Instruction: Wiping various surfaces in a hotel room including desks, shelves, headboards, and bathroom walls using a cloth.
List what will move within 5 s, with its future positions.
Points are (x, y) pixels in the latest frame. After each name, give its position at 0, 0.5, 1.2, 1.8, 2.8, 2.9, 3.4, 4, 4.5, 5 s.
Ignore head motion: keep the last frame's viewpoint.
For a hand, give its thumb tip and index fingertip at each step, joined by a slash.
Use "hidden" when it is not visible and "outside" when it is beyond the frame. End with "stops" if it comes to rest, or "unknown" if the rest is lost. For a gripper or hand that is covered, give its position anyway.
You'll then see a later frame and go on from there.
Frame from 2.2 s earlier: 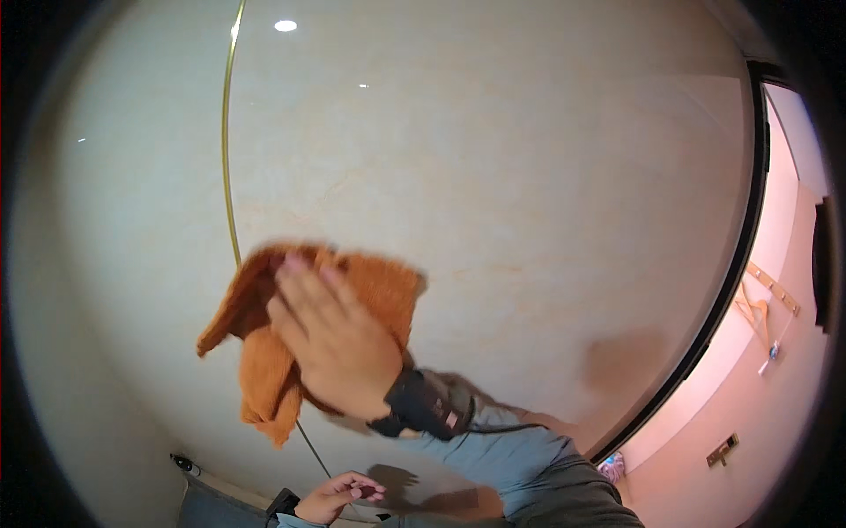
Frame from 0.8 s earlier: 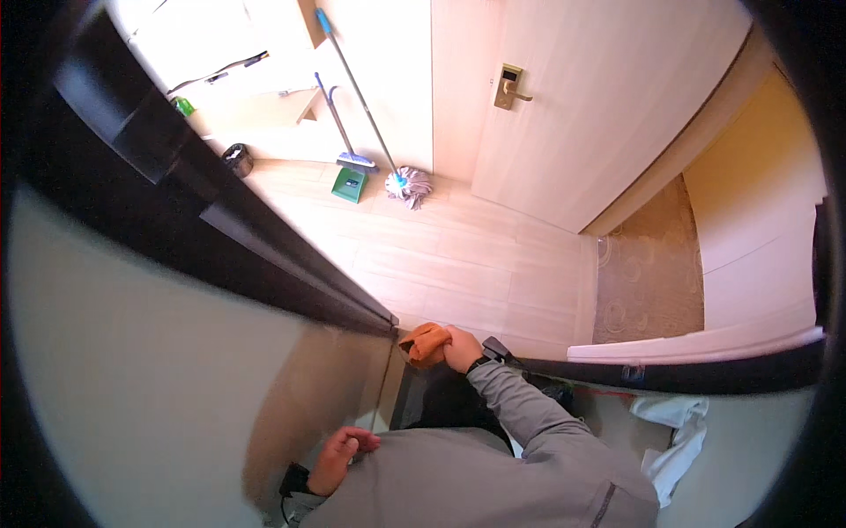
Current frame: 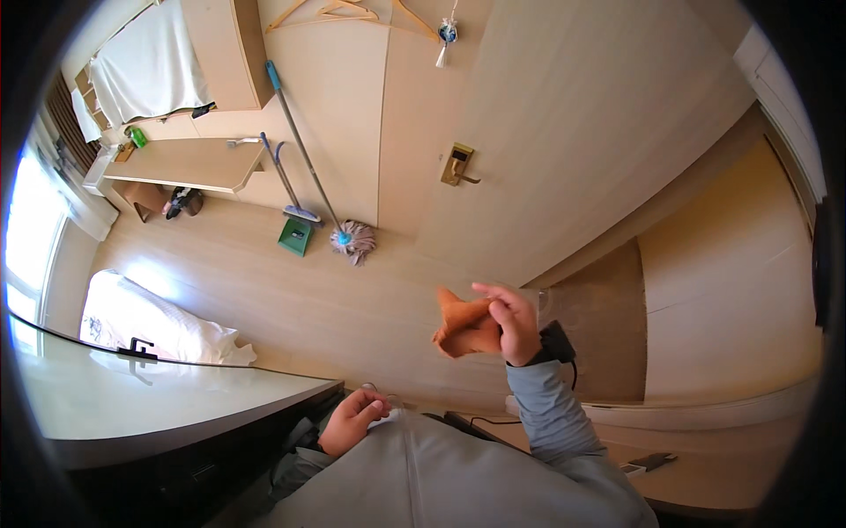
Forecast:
orange cloth: (467, 326) (537, 370) (462, 265) (412, 213) (336, 200) (334, 203) (285, 188) (251, 211) (267, 226) (335, 218)
black-framed ribbed glass door: (152, 400) (152, 400) (152, 400) (152, 400) (136, 434) (136, 435) (123, 401) (139, 279) (179, 277) (252, 247)
left hand: (378, 403)/(384, 401) (370, 359)/(375, 361) (368, 288)/(372, 292) (319, 269)/(323, 272) (153, 347)/(141, 363) (153, 348)/(146, 362) (172, 305)/(164, 320) (266, 238)/(266, 246) (322, 232)/(330, 236) (391, 251)/(397, 254)
right hand: (492, 309)/(479, 287) (572, 471)/(603, 451) (479, 253)/(470, 232) (408, 190)/(402, 190) (329, 180)/(327, 186) (325, 184)/(323, 189) (272, 174)/(271, 180) (245, 212)/(225, 218) (290, 232)/(285, 236) (362, 224)/(364, 229)

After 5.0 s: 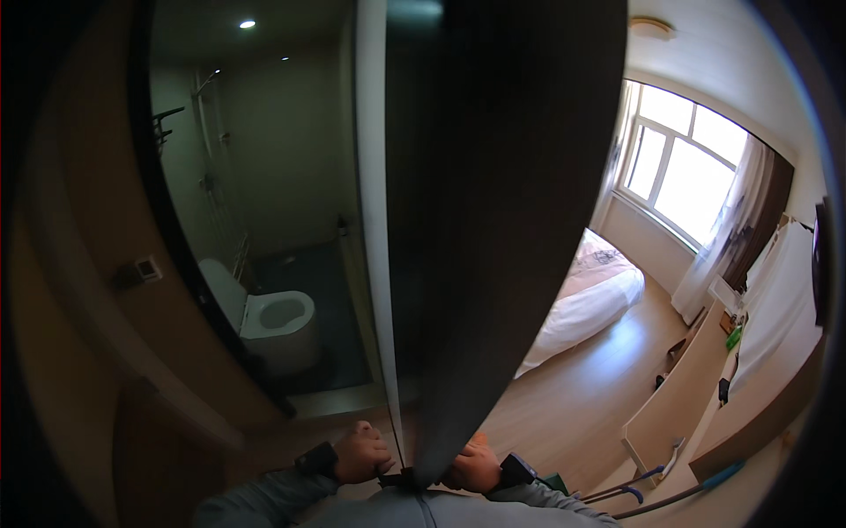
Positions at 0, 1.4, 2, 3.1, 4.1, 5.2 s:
orange cloth: (473, 446) (244, 369) (247, 344) (543, 398) (558, 387) (431, 425)
black-framed ribbed glass door: (436, 238) (279, 186) (291, 170) (285, 255) stops
left hand: (391, 462)/(382, 463) (285, 508)/(276, 504) (278, 523)/(270, 523) (534, 386)/(533, 375) (553, 388)/(556, 382) (431, 423)/(429, 418)
right hand: (443, 469)/(431, 455) (227, 339)/(227, 332) (234, 310)/(232, 304) (553, 376)/(545, 379) (560, 389)/(556, 386) (432, 430)/(421, 428)

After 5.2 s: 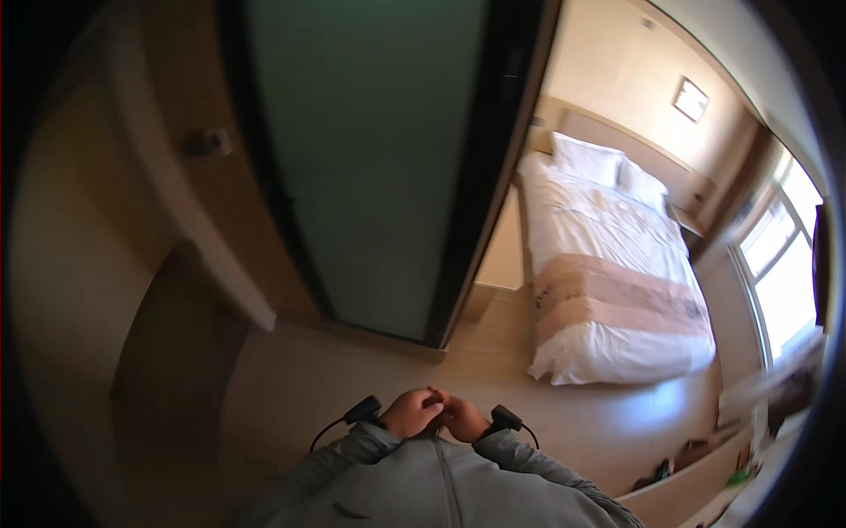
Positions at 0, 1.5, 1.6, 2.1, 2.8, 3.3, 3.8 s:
orange cloth: (440, 407) (435, 423) (433, 425) (436, 431) (429, 429) (437, 429) (437, 430)
left hand: (439, 407)/(442, 399) outside outside outside outside outside outside
right hand: (439, 411)/(430, 403) (450, 422)/(439, 416) (449, 426)/(439, 420) (452, 431)/(443, 424) (446, 424)/(436, 418) (454, 425)/(444, 419) (453, 427)/(443, 423)

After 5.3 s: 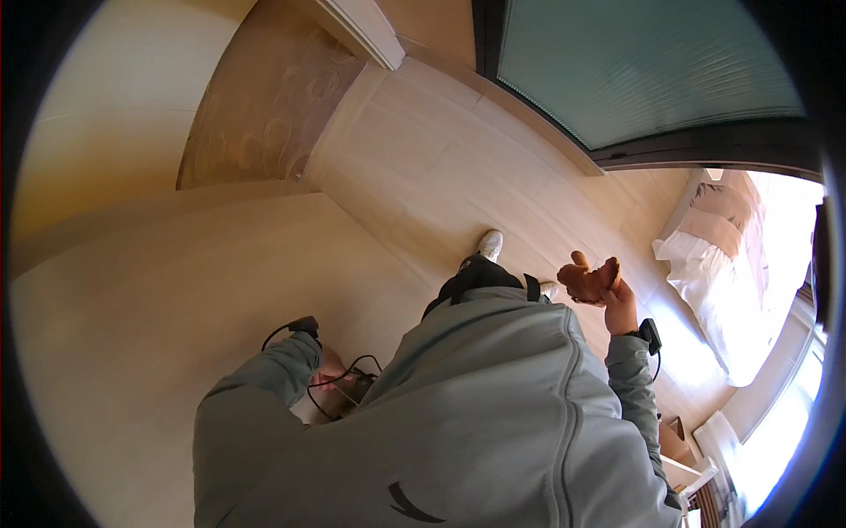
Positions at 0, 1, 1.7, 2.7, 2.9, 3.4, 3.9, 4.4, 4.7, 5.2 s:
orange cloth: (590, 280) (596, 277) (699, 295) (727, 101) (742, 91) (782, 102) hidden hidden hidden hidden
left hand: (341, 382)/(338, 379) (415, 173)/(412, 171) (698, 280)/(707, 282) (730, 88)/(731, 93) (740, 74)/(740, 76) (788, 113)/(787, 112) unknown
right hand: (605, 291)/(600, 278) (612, 293)/(614, 285) (708, 313)/(707, 295) unknown

